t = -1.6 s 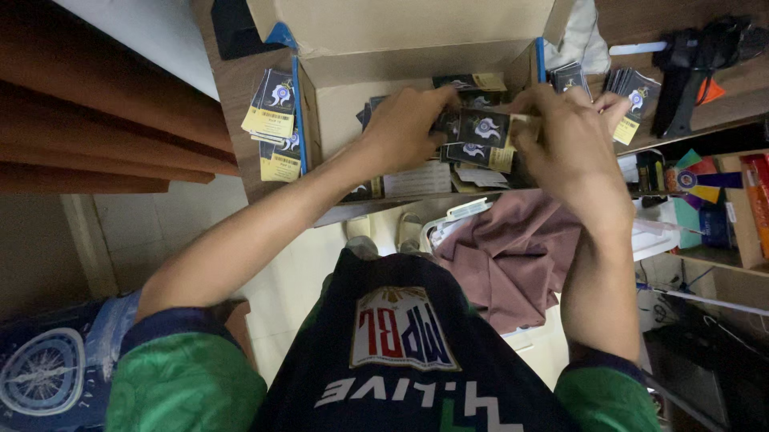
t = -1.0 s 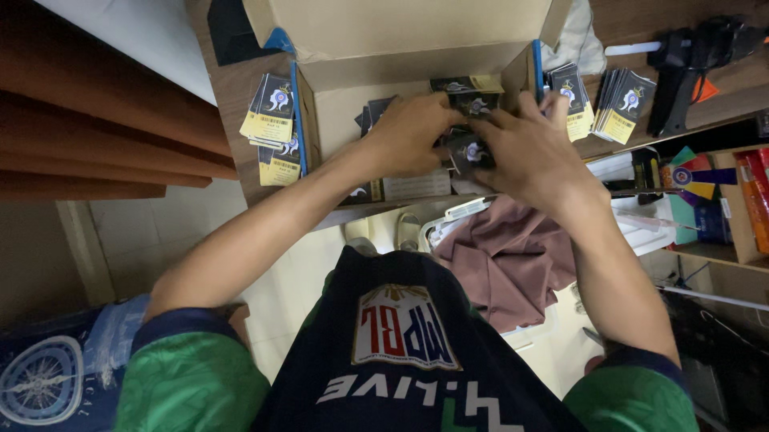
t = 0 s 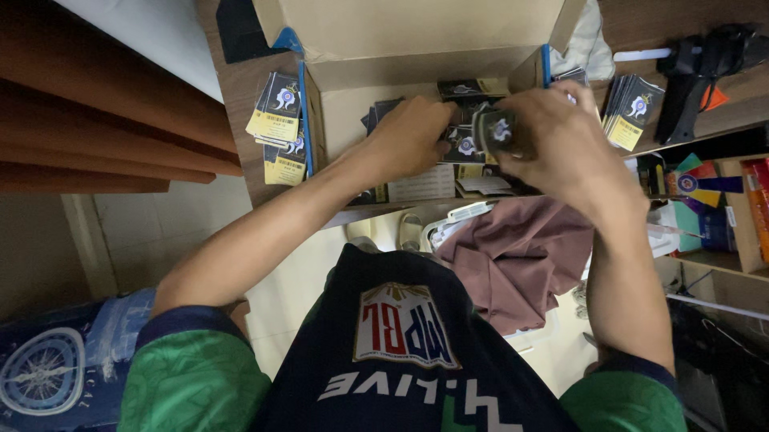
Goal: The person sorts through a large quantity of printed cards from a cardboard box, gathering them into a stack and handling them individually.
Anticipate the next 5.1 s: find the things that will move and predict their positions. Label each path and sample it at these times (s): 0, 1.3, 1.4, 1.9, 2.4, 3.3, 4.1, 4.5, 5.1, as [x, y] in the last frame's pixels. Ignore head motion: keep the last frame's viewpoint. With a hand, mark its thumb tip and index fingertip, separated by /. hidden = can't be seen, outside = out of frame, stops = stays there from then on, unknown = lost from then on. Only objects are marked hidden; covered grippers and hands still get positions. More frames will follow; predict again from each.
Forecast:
thick stack of black and yellow cards: [497, 131] [480, 91] [484, 89] [480, 96] [490, 101] [434, 169] [479, 132] [442, 135] [503, 85]
white-backed card: [423, 184] [423, 184] [423, 184] [430, 182] [407, 134] hidden hidden hidden hidden
left hand: [444, 145]/[451, 127] [448, 90]/[464, 78] [447, 107]/[455, 93] [421, 187]/[441, 158] [407, 117]/[438, 106] [420, 81]/[454, 110] [422, 164]/[413, 161] [419, 123]/[426, 123] [394, 90]/[395, 107]
right hand: [505, 165]/[506, 105] [467, 124]/[489, 53] [467, 119]/[491, 47] [464, 122]/[481, 60] [474, 132]/[485, 71] [458, 169]/[417, 140] [454, 150]/[461, 105] [440, 170]/[435, 107] [461, 133]/[486, 59]

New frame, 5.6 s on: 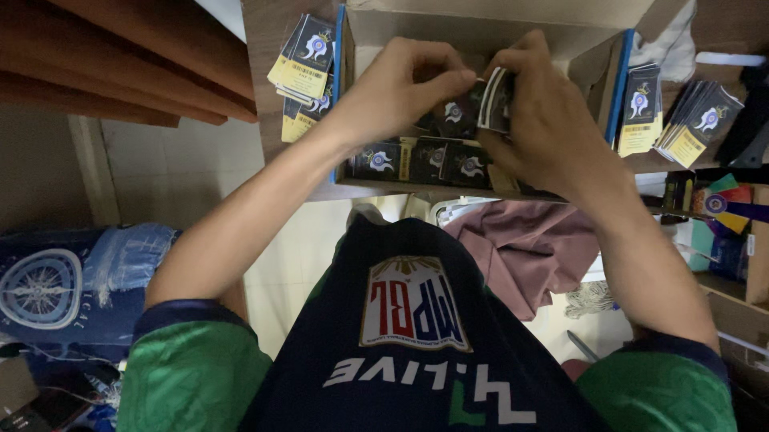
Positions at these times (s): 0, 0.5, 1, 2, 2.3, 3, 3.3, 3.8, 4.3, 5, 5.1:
thick stack of black and yellow cards: [495, 100] [510, 107] [508, 111] [548, 67] [546, 83] [514, 118] [513, 135] [509, 124] [545, 93] [463, 144] [463, 140]
left hand: [471, 78]/[469, 94] [455, 165]/[453, 134] [441, 153]/[444, 142] [465, 92]/[479, 31] [493, 100]/[504, 23] [545, 120]/[518, 17] [502, 205]/[558, 32] [507, 187]/[566, 14] [436, 151]/[447, 115] [421, 153]/[421, 145] [422, 141]/[430, 129]
right hand: [484, 127]/[503, 61] [501, 136]/[496, 65] [501, 142]/[497, 78] [504, 87]/[523, 57] [513, 90]/[523, 60] [535, 82]/[497, 75] [533, 78]/[496, 65] [518, 81]/[496, 75] [498, 125]/[519, 81] [462, 170]/[461, 128] [456, 168]/[465, 127]

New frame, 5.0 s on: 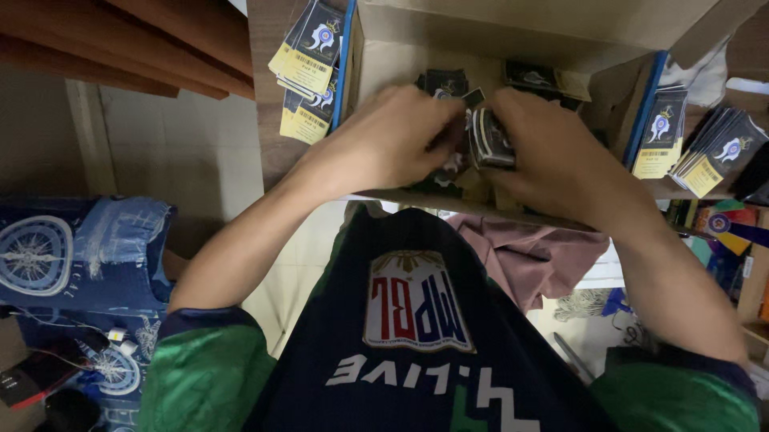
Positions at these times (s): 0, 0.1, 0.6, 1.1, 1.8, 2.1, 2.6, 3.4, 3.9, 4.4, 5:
thick stack of black and yellow cards: [489, 137] [490, 133] [487, 117] [518, 118] [503, 119] [520, 111] [512, 111] [487, 103] [490, 116] [494, 109] [538, 71]
fanned handful of black and yellow cards: hidden hidden hidden hidden hidden hidden hidden hidden hidden [433, 155] [468, 85]
left hand: [445, 143]/[445, 134] [450, 130]/[458, 118] [462, 83]/[471, 69] [417, 140]/[416, 149] [482, 90]/[475, 88] [476, 93]/[467, 84] [456, 104]/[468, 84] [415, 100]/[421, 97] [394, 162]/[398, 159] [412, 155]/[418, 140] [464, 102]/[487, 94]
right hand: [485, 164]/[489, 120] [479, 161]/[494, 118] [455, 149]/[490, 88] [490, 142]/[514, 85] [469, 155]/[500, 99] [482, 144]/[513, 85] [475, 149]/[503, 92] [472, 142]/[498, 54] [477, 151]/[478, 84] [472, 148]/[480, 77] [484, 115]/[503, 54]

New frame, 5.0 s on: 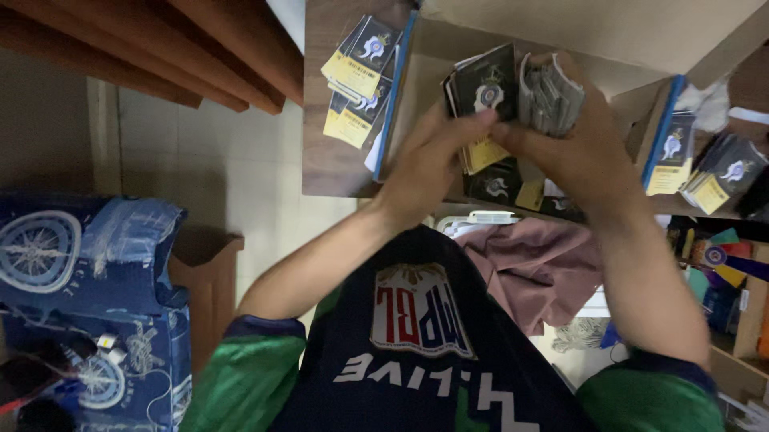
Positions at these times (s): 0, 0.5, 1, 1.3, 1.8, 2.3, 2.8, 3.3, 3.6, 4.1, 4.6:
thick stack of black and yellow cards: [549, 96] [557, 119] [593, 129] [565, 126] [594, 114] [605, 123] [589, 111] [583, 109] [625, 118] [570, 110] [567, 106]
fanned handful of black and yellow cards: [483, 106] [478, 99] [493, 99] [498, 98] [528, 109] [529, 110] [530, 101] [544, 108] [527, 105] [513, 93] [509, 93]
left hand: [479, 121]/[500, 115] [477, 107]/[485, 90] [489, 95]/[489, 72] [521, 110]/[515, 95] [537, 148]/[547, 60] [532, 123]/[536, 106] [539, 118]/[550, 65] [534, 139]/[567, 63] [548, 116]/[555, 53] [514, 76]/[539, 55] [513, 109]/[532, 66]
right hand: [497, 134]/[517, 78] [504, 126]/[551, 102] [540, 125]/[581, 104] [525, 127]/[570, 98] [536, 120]/[581, 88] [552, 121]/[607, 88] [551, 105]/[591, 74] [558, 110]/[601, 67] [573, 113]/[632, 80] [530, 111]/[587, 73] [520, 109]/[591, 76]

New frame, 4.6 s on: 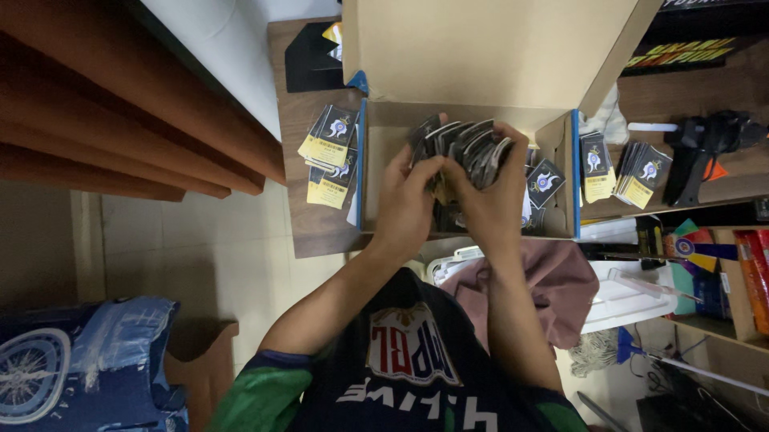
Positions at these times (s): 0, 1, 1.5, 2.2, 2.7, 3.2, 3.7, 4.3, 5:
thick stack of black and yellow cards: [481, 152] [479, 147] [470, 153] [469, 165] [476, 161] [476, 152] [571, 201] [624, 193] [658, 114]
left hand: [438, 161]/[446, 126] [422, 149]/[447, 112] [431, 146]/[452, 122] [473, 210]/[451, 107] [495, 188]/[459, 108] [495, 160]/[467, 93] [603, 214]/[599, 135] [652, 202]/[648, 166] [661, 84]/[669, 79]
right hand: [445, 161]/[494, 127] [439, 165]/[491, 118] [441, 166]/[482, 118] [505, 167]/[535, 111] [508, 153]/[518, 146] [485, 202]/[512, 152] [539, 265]/[654, 184] [602, 249]/[704, 137] [636, 157]/[706, 37]

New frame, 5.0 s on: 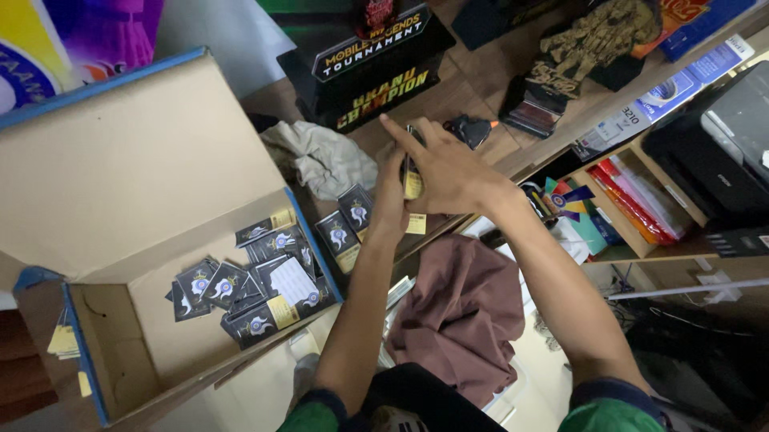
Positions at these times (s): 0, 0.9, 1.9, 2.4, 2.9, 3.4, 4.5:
thick stack of black and yellow cards: [412, 166] [398, 111] [409, 143] stops
small bunch of black cards: [210, 288] [210, 288] [210, 288] [210, 288] [263, 312] [273, 304] [247, 347]
left hand: [398, 146]/[405, 133] [393, 114]/[389, 106] [433, 167]/[390, 130] [380, 381]/[349, 330] [221, 355]/[221, 319] [259, 326]/[250, 296] [221, 384]/[197, 345]
right hand: [413, 214]/[388, 116] [397, 131]/[408, 68] [412, 112]/[429, 82] [362, 247]/[363, 236] [273, 327]/[286, 297] [270, 322]/[268, 295] [274, 349]/[266, 326]

